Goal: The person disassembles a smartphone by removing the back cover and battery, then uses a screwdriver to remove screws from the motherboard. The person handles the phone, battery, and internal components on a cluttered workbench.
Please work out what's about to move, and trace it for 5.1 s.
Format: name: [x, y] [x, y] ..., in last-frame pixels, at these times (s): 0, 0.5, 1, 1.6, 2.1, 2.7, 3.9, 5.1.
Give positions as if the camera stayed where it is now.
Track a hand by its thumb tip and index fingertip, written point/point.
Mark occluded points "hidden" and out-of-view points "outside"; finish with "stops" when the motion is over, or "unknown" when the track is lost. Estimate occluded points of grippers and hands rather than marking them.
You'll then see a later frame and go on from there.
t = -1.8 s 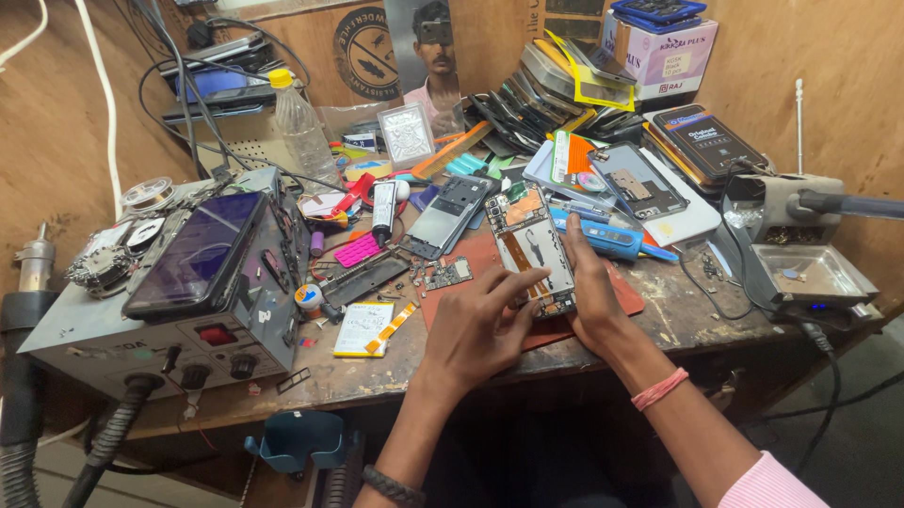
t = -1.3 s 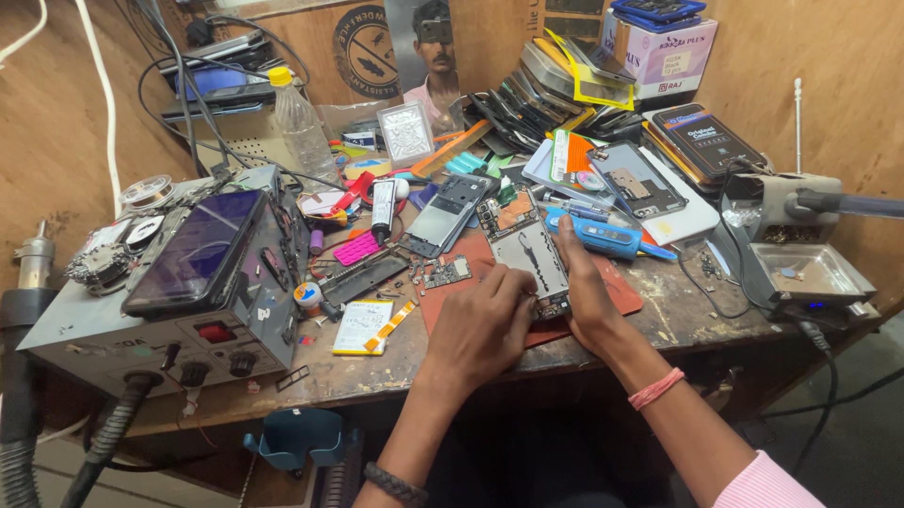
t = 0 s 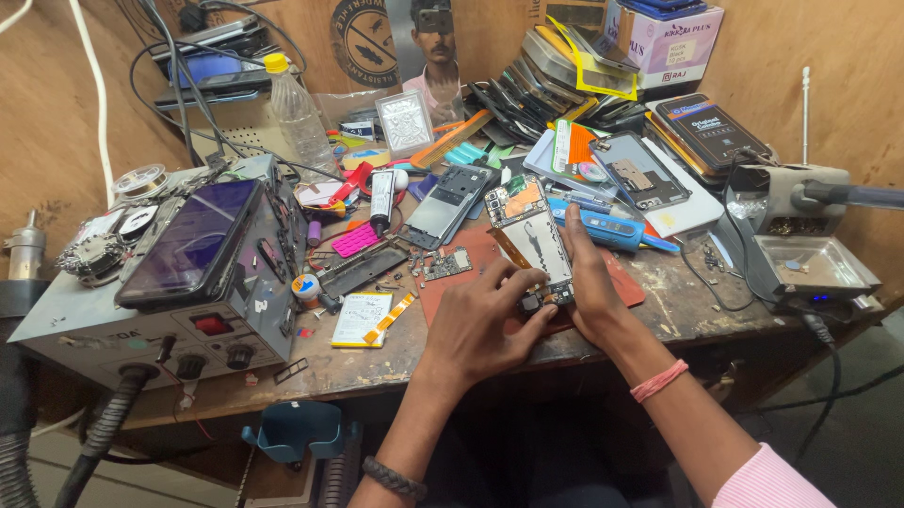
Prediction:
opened smartphone with orange flex cable: [531, 243] [532, 241] [532, 242] [535, 242] [537, 241] [536, 242] [533, 243] [565, 247]
left hand: [552, 312]/[540, 277] [538, 296]/[529, 281] [526, 283]/[519, 280] [543, 312]/[527, 287] [534, 307]/[525, 291] [537, 309]/[526, 293] [549, 312]/[536, 291] [509, 293]/[513, 280]
right hand: [578, 210]/[531, 214] [579, 210]/[532, 216] [579, 210]/[531, 216] [584, 207]/[525, 224] [586, 207]/[532, 217] [584, 210]/[533, 216] [562, 221]/[533, 222] [589, 224]/[574, 236]

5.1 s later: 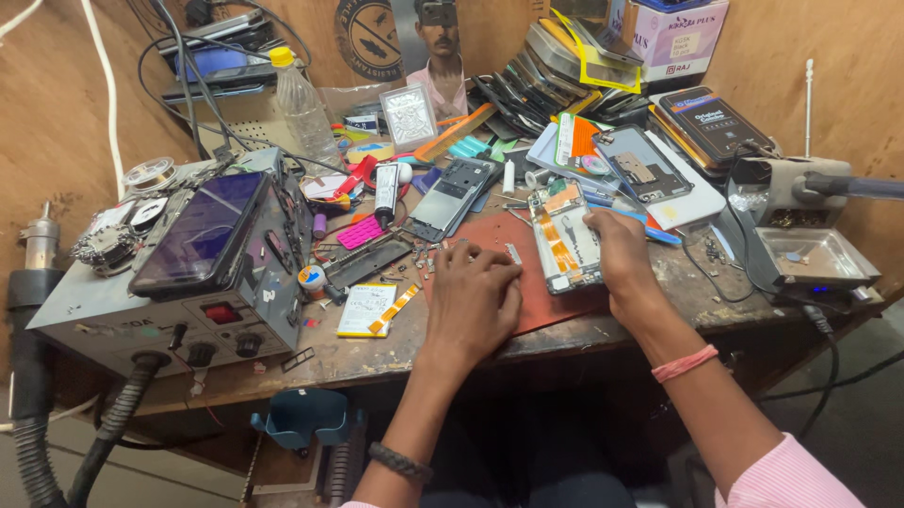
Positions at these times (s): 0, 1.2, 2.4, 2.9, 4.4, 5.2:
opened smartphone with orange flex cable: [568, 238] [536, 277] [527, 273] stops
left hand: [512, 284]/[516, 271] [499, 305]/[500, 289] [499, 299]/[502, 279] [510, 298]/[508, 284] [506, 303]/[506, 282] [507, 308]/[503, 285]
right hand: [592, 216]/[577, 228] [545, 255]/[563, 253] [520, 299]/[522, 287] [519, 301]/[524, 289] [522, 299]/[528, 292] [524, 302]/[528, 296]

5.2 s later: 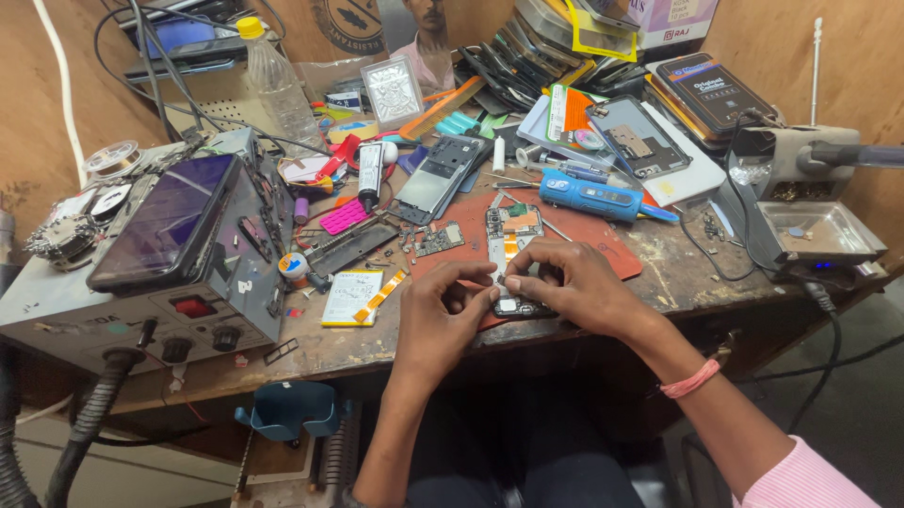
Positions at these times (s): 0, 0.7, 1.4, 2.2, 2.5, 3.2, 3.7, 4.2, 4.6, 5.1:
left hand: [494, 294]/[490, 270] [497, 288]/[483, 289] [481, 281]/[476, 282] [475, 270]/[465, 250] [500, 289]/[498, 271] [505, 293]/[495, 283] [506, 297]/[498, 285] [503, 295]/[497, 286] [508, 295]/[506, 280] [517, 322]/[499, 282]
right hand: [511, 287]/[516, 281] [510, 290]/[509, 280] [508, 291]/[507, 282] [509, 290]/[508, 281] [509, 289]/[510, 276] [510, 291]/[507, 280] [512, 291]/[507, 277] [511, 293]/[508, 281] [528, 282]/[514, 253] [557, 246]/[542, 239]

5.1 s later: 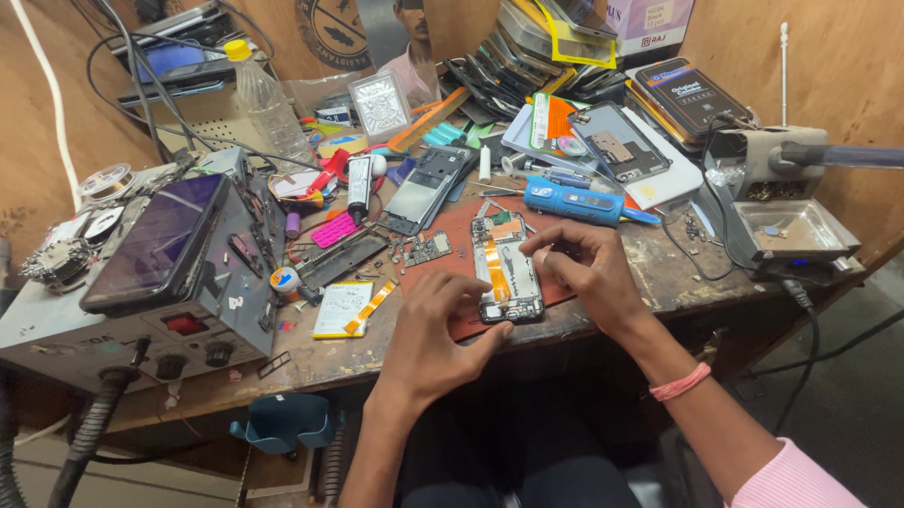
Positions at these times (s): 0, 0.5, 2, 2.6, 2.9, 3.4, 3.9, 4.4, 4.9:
opened smartphone with orange flex cable: [507, 268] [504, 263] [501, 233] [504, 232] [505, 231] [506, 229] [506, 229] [501, 230] [498, 228]
left hand: [504, 332]/[485, 293] [502, 313]/[488, 290] [496, 271]/[488, 265] [500, 286]/[494, 275] [502, 295]/[503, 282] [504, 287]/[502, 287] [508, 285]/[502, 285] [506, 282]/[496, 279] [507, 278]/[493, 277]
right hand: [541, 256]/[526, 250] [551, 237]/[557, 254] [518, 247]/[494, 212] [504, 255]/[491, 215] [503, 252]/[493, 213] [517, 238]/[498, 206] [515, 241]/[499, 210] [516, 243]/[496, 212] [514, 250]/[497, 221]

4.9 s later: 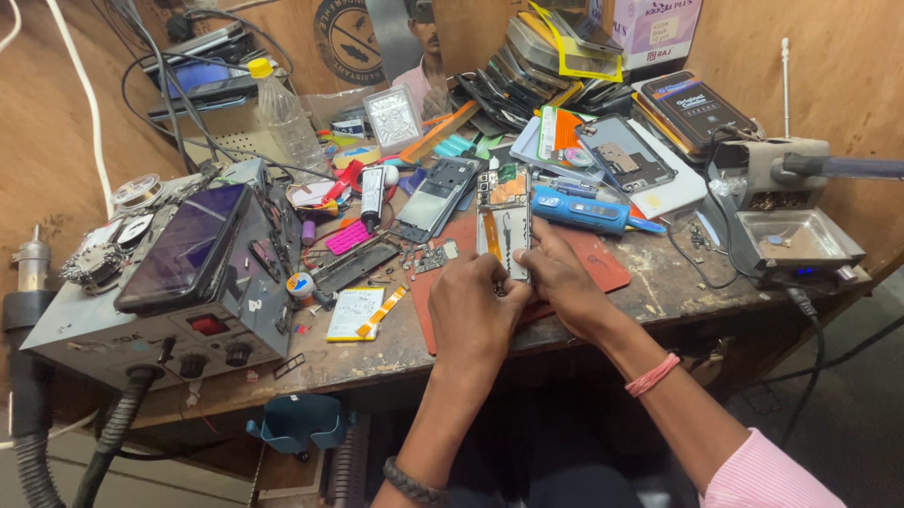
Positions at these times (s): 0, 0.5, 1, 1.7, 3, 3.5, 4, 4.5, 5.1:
opened smartphone with orange flex cable: [504, 230] [505, 228] [505, 229] [502, 230] [504, 231] [503, 231] [507, 235] [505, 239] [491, 299]
left hand: [512, 279]/[499, 278] [515, 279]/[499, 277] [511, 277]/[501, 278] [506, 283]/[498, 276] [515, 280]/[501, 278] [510, 278]/[497, 279] [497, 308]/[486, 272] [489, 284]/[489, 269] [466, 318]/[483, 229]
right hand: [519, 253]/[503, 224] [518, 252]/[502, 222] [519, 252]/[503, 223] [516, 252]/[500, 224] [517, 253]/[505, 222] [516, 256]/[505, 219] [522, 248]/[502, 219] [524, 252]/[501, 223] [505, 270]/[490, 278]

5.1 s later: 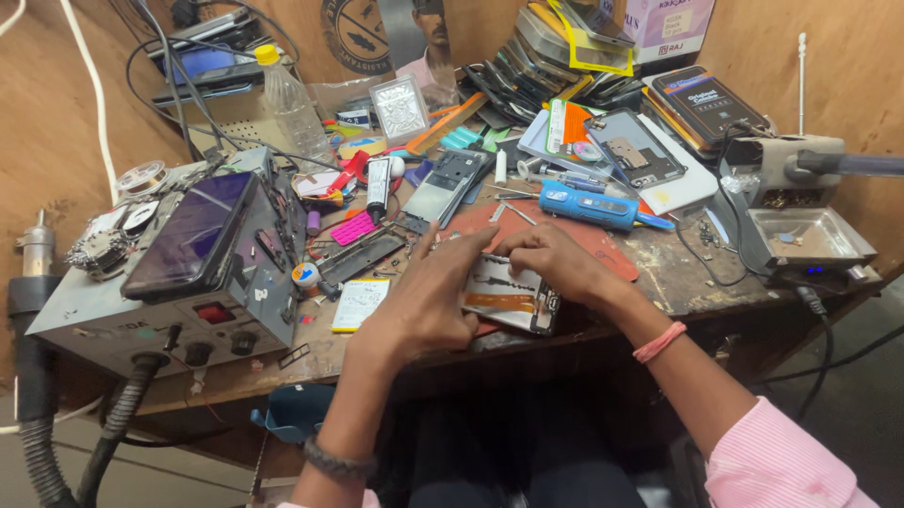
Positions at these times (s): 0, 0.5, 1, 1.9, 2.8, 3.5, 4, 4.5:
opened smartphone with orange flex cable: [497, 292] [490, 285] [494, 278] [491, 280] stops
gray precision screwdriver: [576, 181] [576, 181] [576, 181] [517, 162] [502, 156] [513, 215] [502, 215] [492, 229]
left hand: [472, 311]/[491, 222] [472, 314]/[471, 244] [486, 308]/[477, 244] [495, 310]/[493, 260] [507, 313]/[520, 264] [517, 308]/[527, 273] [517, 311]/[519, 276] [517, 311]/[517, 276]
right hand: [511, 264]/[496, 271] [562, 160]/[558, 153] [552, 164]/[558, 161] [546, 173]/[551, 167] [594, 153]/[597, 145] [555, 244]/[585, 177] [547, 253]/[569, 189] [524, 257]/[536, 204]

